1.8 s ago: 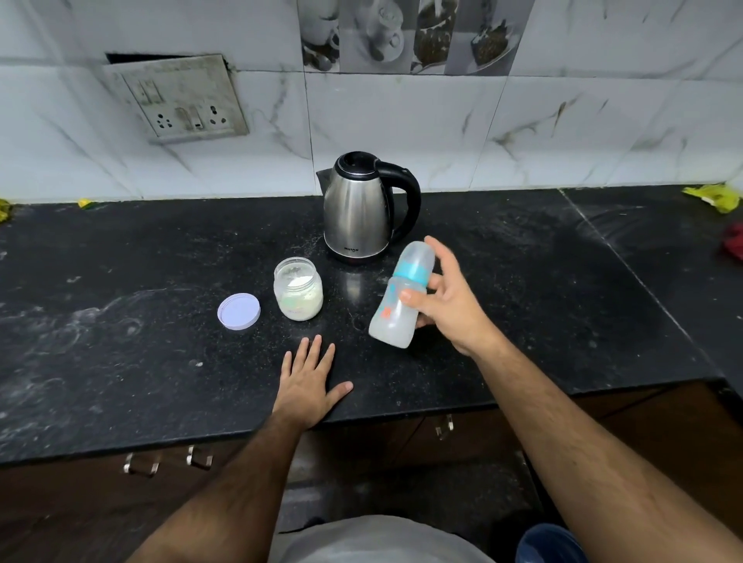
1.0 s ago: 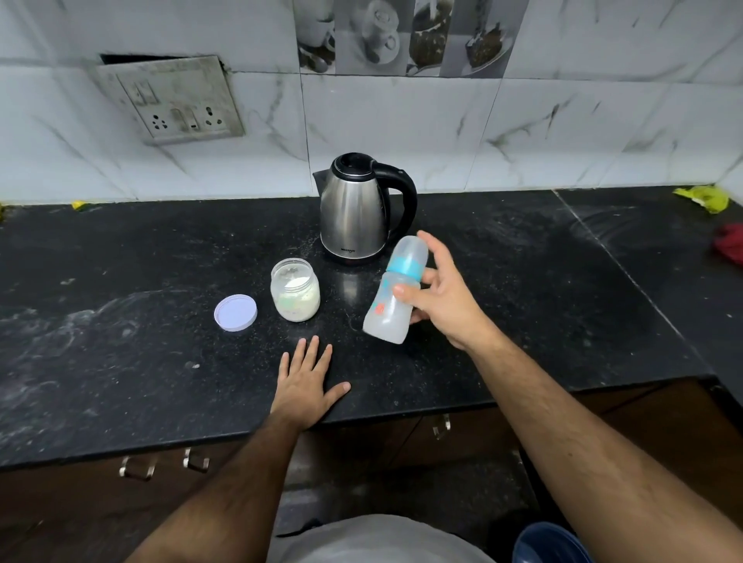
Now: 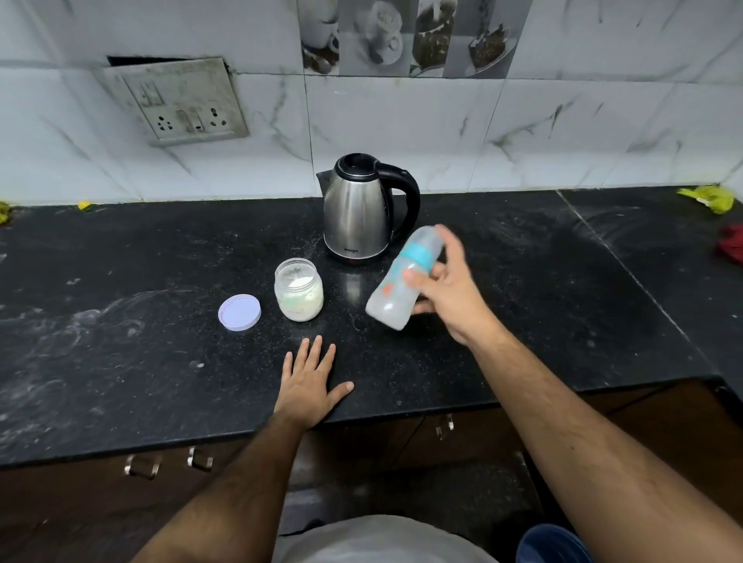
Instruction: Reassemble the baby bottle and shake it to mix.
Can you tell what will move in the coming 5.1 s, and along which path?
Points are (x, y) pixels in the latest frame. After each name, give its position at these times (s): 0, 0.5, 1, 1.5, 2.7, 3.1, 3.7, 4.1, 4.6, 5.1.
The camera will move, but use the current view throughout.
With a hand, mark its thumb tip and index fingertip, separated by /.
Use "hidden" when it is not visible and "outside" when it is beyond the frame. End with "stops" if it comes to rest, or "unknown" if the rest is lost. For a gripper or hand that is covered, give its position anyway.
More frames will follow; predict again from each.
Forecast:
baby bottle with blue collar: (405, 279) (407, 273) (412, 262) (411, 267) (395, 279) (401, 277) (407, 270) (390, 290) (387, 280) (372, 278)
left hand: (351, 381)/(331, 342) (351, 381)/(331, 342) (351, 381)/(331, 342) (351, 381)/(331, 342) (351, 381)/(331, 342) (351, 380)/(331, 342) (350, 381)/(330, 341) (344, 364)/(330, 340) (366, 296)/(369, 282) (366, 306)/(369, 281)
right hand: (405, 275)/(433, 230) (404, 270)/(435, 228) (406, 262)/(439, 221) (406, 267)/(439, 225) (395, 277)/(421, 227) (399, 276)/(428, 229) (403, 273)/(433, 228) (389, 299)/(413, 240) (379, 283)/(401, 232) (379, 283)/(378, 253)

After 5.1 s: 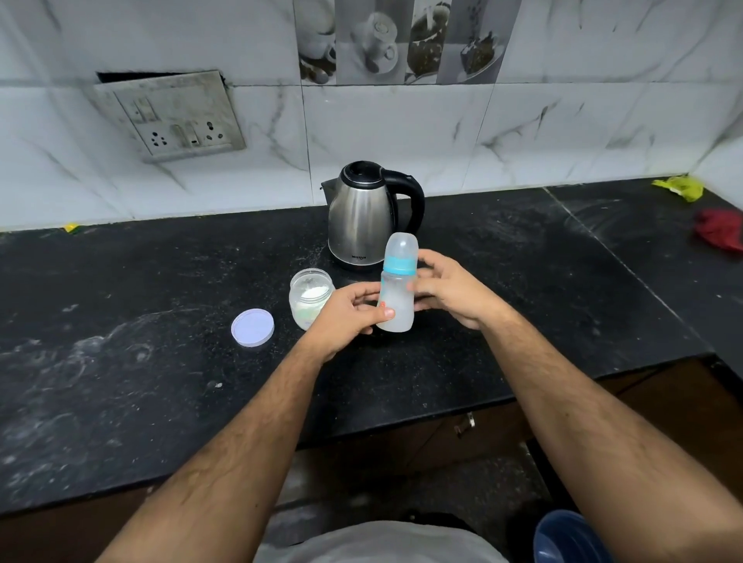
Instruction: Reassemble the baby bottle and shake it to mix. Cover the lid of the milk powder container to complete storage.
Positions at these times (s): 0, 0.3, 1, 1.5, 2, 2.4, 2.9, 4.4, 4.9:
baby bottle with blue collar: (398, 283) (405, 286) (407, 264) stops
round lavender jar lid: (252, 327) (252, 327) (252, 327) (252, 327) (252, 327) (252, 327) (257, 323) (307, 277) (300, 249)
left hand: (392, 312)/(392, 287) (400, 309)/(403, 287) (402, 279)/(401, 264) (401, 278)/(392, 265) (346, 333)/(343, 328) (260, 349)/(236, 340) (272, 338)/(247, 299) (316, 291)/(301, 262) (309, 252)/(303, 244)
right hand: (404, 288)/(398, 258) (415, 303)/(403, 278) (415, 275)/(406, 254) (419, 275)/(411, 252) (380, 307)/(379, 299) (351, 304)/(344, 283) (346, 315)/(342, 284) (310, 322)/(320, 282) (310, 295)/(311, 272)

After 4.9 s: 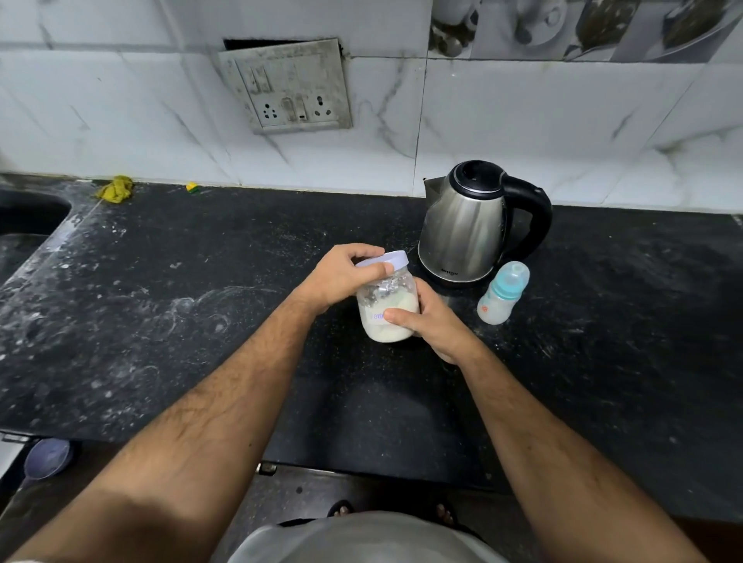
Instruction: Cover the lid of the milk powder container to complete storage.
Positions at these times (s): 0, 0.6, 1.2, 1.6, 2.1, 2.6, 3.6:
clear jar of milk powder: (387, 303) (386, 303) (391, 297) (388, 299) (386, 302) (397, 308) (410, 291)
round lavender jar lid: (383, 261) (381, 264) (387, 256) (383, 258) (382, 262) (395, 275) (412, 269)
left hand: (392, 269)/(388, 255) (391, 276)/(383, 268) (389, 264)/(373, 237) (408, 260)/(380, 243) (400, 270)/(394, 244) (371, 267)/(393, 281) (402, 275)/(399, 267)
right hand: (382, 321)/(390, 286) (378, 332)/(391, 280) (383, 323)/(394, 279) (374, 324)/(392, 275) (379, 330)/(386, 284) (385, 339)/(411, 284) (408, 314)/(425, 273)

